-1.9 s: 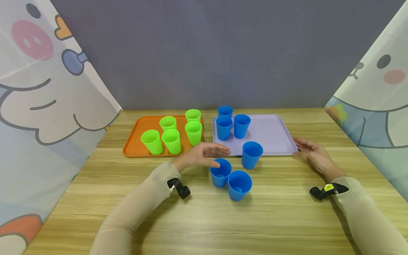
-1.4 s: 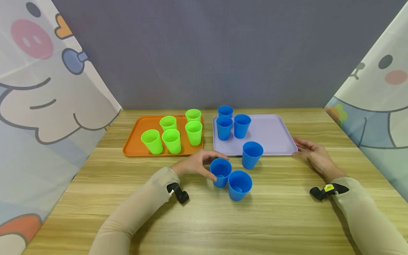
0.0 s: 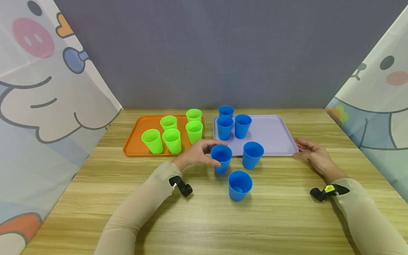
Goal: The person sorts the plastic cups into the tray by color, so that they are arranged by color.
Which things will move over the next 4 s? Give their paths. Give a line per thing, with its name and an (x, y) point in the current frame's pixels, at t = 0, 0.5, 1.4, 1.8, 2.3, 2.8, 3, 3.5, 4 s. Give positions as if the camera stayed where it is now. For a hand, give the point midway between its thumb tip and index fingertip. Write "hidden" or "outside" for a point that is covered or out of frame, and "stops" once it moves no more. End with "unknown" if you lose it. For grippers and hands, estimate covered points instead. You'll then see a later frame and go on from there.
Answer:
blue plastic cup: (221, 159) (220, 150) (223, 141) stops
left hand: (225, 156) (223, 146) (226, 135) (225, 134) (225, 134) (225, 133) (224, 133) (222, 127) (229, 126)

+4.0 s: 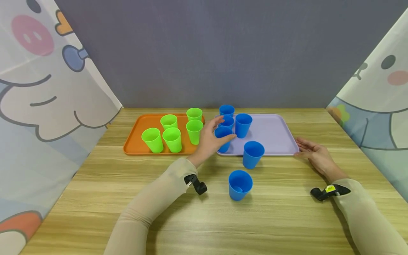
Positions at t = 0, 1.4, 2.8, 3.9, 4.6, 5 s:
blue plastic cup: (253, 154) (253, 154) (261, 140) (267, 122) (268, 125) (272, 129)
left hand: (230, 125) (256, 147) (266, 130) (273, 112) (275, 116) (280, 120)

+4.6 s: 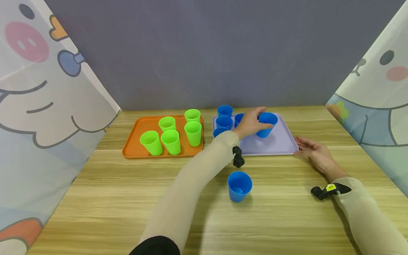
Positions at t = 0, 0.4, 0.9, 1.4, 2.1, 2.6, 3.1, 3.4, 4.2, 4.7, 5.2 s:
left hand: (273, 115) (278, 120) (278, 120) (278, 119) (273, 115) (260, 127) (253, 141) (247, 149) (233, 171) (238, 183) (242, 188)

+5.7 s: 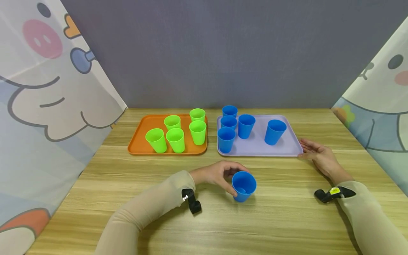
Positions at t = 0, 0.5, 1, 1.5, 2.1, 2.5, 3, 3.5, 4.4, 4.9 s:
blue plastic cup: (244, 186) (245, 176) (250, 167) (256, 159) (259, 155) (261, 153) (261, 149) (260, 144) (258, 139) (258, 140)
left hand: (244, 187) (246, 176) (251, 165) (259, 157) (263, 153) (265, 150) (266, 146) (264, 139) stops

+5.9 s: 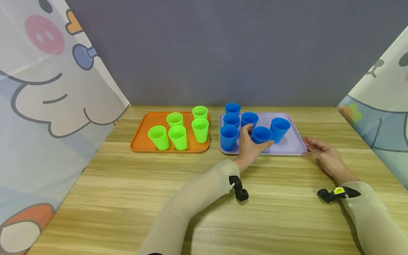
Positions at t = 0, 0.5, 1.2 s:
left hand: (265, 132) (266, 123) (259, 123)

